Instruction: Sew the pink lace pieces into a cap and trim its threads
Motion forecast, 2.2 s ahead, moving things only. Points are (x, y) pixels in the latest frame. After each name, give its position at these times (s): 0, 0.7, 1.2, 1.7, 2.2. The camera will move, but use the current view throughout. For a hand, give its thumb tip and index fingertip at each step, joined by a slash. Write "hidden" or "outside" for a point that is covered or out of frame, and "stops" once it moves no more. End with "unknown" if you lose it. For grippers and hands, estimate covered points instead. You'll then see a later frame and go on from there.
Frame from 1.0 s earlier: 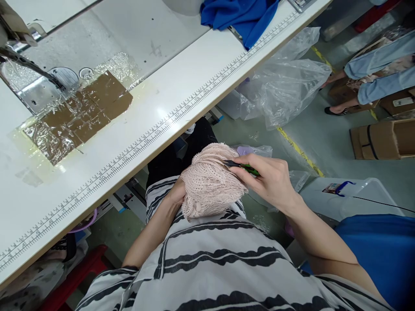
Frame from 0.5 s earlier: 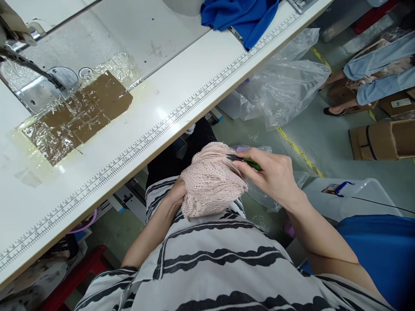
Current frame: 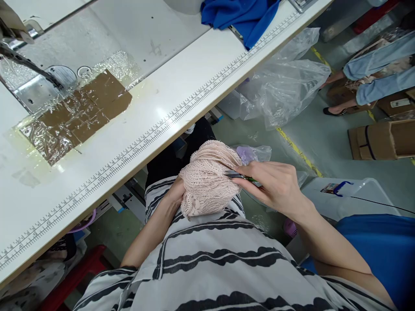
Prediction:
green and black thread snips: (243, 177) (238, 176) (246, 154) (249, 160) (244, 158)
right hand: (234, 180)/(234, 174) (230, 178)/(230, 174) (235, 154)/(235, 152) (239, 163)/(240, 158) (233, 160)/(235, 156)

